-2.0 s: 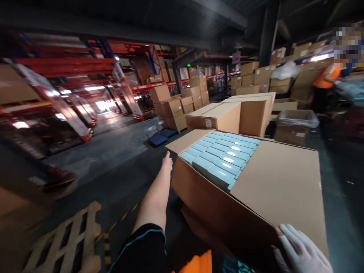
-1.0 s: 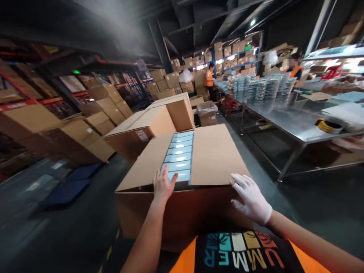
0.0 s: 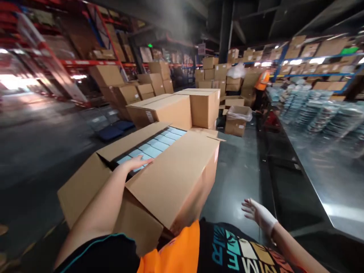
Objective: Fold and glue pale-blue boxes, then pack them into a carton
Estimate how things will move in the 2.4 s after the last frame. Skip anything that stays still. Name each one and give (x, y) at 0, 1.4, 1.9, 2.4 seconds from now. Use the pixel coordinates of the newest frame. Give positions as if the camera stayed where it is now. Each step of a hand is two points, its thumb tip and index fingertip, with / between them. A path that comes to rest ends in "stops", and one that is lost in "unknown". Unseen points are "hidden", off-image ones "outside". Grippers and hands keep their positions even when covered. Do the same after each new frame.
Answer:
large brown cardboard carton: (156, 178) (172, 163) (164, 170) (176, 163)
left hand: (154, 155)/(146, 156) (178, 180)/(171, 168) (132, 246)/(117, 239) (197, 192)/(179, 178)

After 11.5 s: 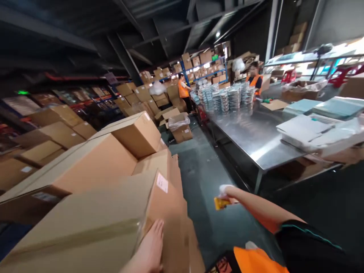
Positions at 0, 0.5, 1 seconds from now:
large brown cardboard carton: (108, 227) (119, 244) (114, 233)
left hand: (163, 269)/(171, 234) (164, 254)/(155, 247) outside

